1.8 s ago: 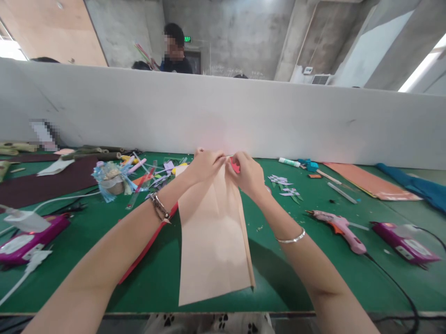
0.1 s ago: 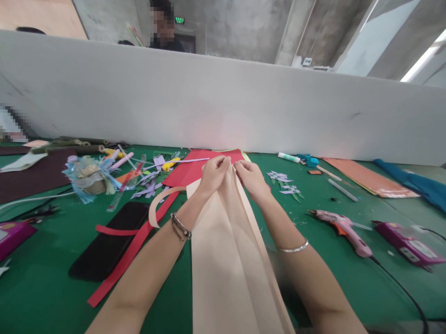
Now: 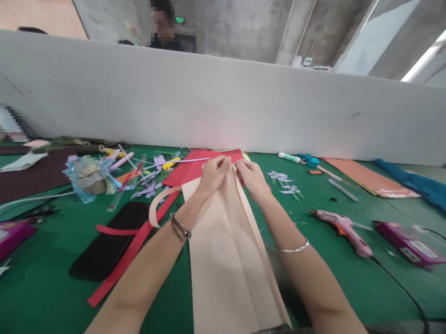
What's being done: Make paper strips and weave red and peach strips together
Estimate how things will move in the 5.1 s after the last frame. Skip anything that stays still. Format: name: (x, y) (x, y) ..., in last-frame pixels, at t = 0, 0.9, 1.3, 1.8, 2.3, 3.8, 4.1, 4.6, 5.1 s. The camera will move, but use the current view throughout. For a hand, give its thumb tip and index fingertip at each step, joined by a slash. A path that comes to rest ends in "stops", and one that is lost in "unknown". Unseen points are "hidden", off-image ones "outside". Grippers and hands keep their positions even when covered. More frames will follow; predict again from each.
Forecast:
peach paper sheet: (230, 252) (229, 247) (228, 244) (226, 240) (223, 234) (215, 224) (216, 224) (213, 215) (212, 216)
peach paper strip: hidden hidden hidden hidden hidden (250, 207) (253, 211) (249, 203) (248, 197)
left hand: (230, 159)/(224, 170) (233, 160)/(222, 171) (229, 161)/(219, 172) (226, 158)/(216, 168) (221, 154)/(210, 166) (213, 149)/(207, 163) (215, 149)/(209, 163) (207, 145)/(204, 157) (205, 142)/(200, 154)
right hand: (235, 164)/(242, 172) (235, 161)/(242, 175) (230, 165)/(243, 178) (232, 166)/(243, 179) (230, 170)/(244, 181) (223, 170)/(238, 184) (230, 169)/(242, 181) stops

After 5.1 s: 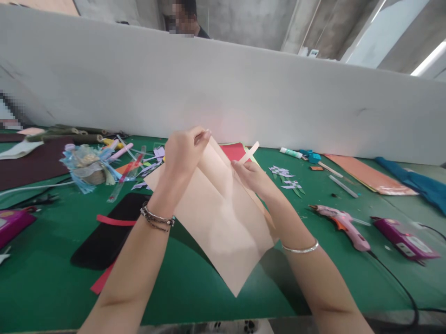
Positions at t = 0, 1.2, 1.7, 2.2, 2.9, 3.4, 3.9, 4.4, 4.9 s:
peach paper sheet: (215, 209) (215, 200) (213, 191) (212, 191) (211, 190) (211, 190) (211, 187) (210, 183) (208, 179)
peach paper strip: (251, 190) hidden (250, 171) (243, 161) (243, 160) (243, 159) (247, 159) stops
left hand: (209, 132)/(203, 145) (201, 132)/(195, 146) (193, 129)/(189, 141) (191, 129)/(187, 142) (192, 130)/(188, 143) (193, 132)/(183, 145) (192, 131)/(183, 143) (188, 129)/(179, 142) (179, 126)/(167, 141)

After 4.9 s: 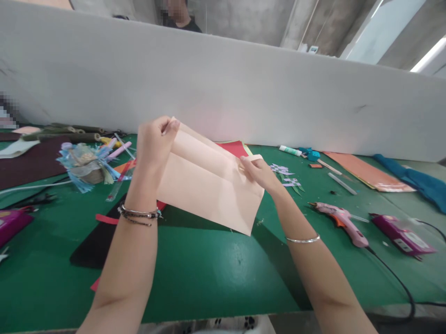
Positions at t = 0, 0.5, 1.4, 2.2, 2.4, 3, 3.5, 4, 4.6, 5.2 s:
peach paper sheet: (206, 177) (206, 175) (204, 170) (205, 170) (204, 167) (203, 167) (202, 167) (201, 167) (200, 163) (198, 162)
peach paper strip: (249, 159) (248, 156) (254, 155) (265, 152) (259, 153) (265, 156) (263, 151) (264, 152) (266, 152) (268, 164)
left hand: (176, 123)/(165, 138) (177, 123)/(165, 138) (169, 121)/(160, 137) (166, 120)/(158, 137) (164, 121)/(157, 137) (160, 121)/(152, 136) (158, 120)/(151, 136) (152, 120)/(147, 135) stops
right hand: (240, 159)/(252, 174) (244, 158)/(252, 171) (246, 157)/(258, 171) (257, 153)/(267, 167) (249, 157)/(262, 170) (264, 150)/(266, 164) (260, 154)/(269, 166) (260, 153)/(268, 166) (267, 153)/(267, 166) (272, 152)/(269, 163)

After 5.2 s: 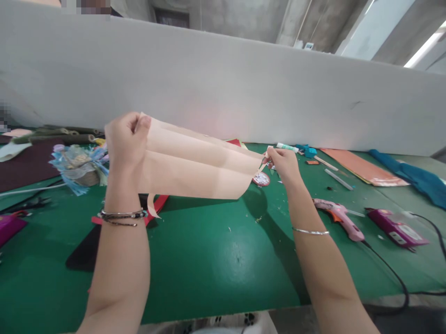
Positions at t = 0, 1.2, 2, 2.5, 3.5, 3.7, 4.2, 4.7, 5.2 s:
peach paper sheet: (195, 161) hidden (218, 156) stops
peach paper strip: (265, 161) (271, 153) (244, 170) (231, 206) (232, 232) (226, 229) (217, 242) (219, 235) (221, 244)
right hand: (269, 150)/(266, 161) (286, 143)/(275, 149) (266, 171)/(264, 194) (232, 195)/(222, 198) (244, 231)/(240, 226) (241, 223)/(243, 229) (225, 232)/(227, 240) (228, 222)/(234, 225) (224, 222)/(233, 226)

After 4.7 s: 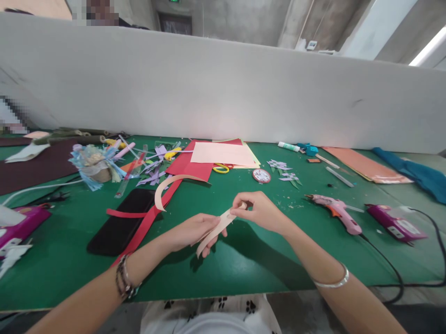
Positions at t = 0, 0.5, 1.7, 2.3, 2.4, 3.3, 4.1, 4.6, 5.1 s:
peach paper strip: (222, 225) (223, 231) (232, 217) (228, 225) (229, 223) (221, 225) (223, 219) (216, 211) (219, 209)
left hand: (225, 216)/(223, 239) (232, 224)/(217, 242) (233, 227)/(227, 244) (227, 229)/(219, 251) (228, 231)/(221, 252) (220, 225)/(217, 260) (218, 220)/(213, 238) (209, 212)/(208, 221) (219, 210)/(218, 215)
right hand: (230, 212)/(236, 216) (226, 212)/(234, 216) (237, 201)/(239, 202) (241, 201)/(242, 203) (241, 201)/(242, 203) (239, 201)/(239, 203) (225, 220)/(220, 209) (230, 214)/(233, 224) (220, 213)/(221, 221)

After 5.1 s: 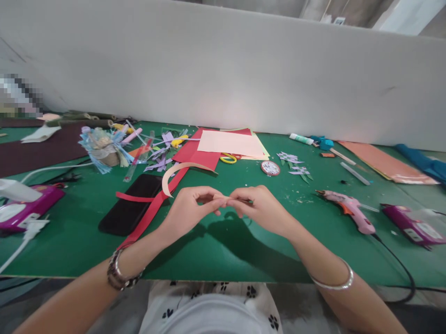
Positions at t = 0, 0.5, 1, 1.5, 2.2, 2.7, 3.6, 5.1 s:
peach paper strip: (226, 199) (224, 197) (224, 195) (225, 189) (222, 187) (225, 201) (224, 199) (220, 211)
left hand: (226, 200)/(225, 205) (221, 196)/(220, 201) (216, 193)/(217, 199) (200, 186)/(203, 193) (189, 189)/(192, 193) (229, 202)/(229, 217) (211, 206)/(207, 224) (211, 213)/(215, 203)
right hand: (228, 203)/(227, 211) (230, 202)/(229, 210) (235, 200)/(235, 211) (250, 195)/(250, 204) (255, 184)/(258, 196) (227, 201)/(230, 207) (246, 178)/(250, 184) (225, 188)/(227, 193)

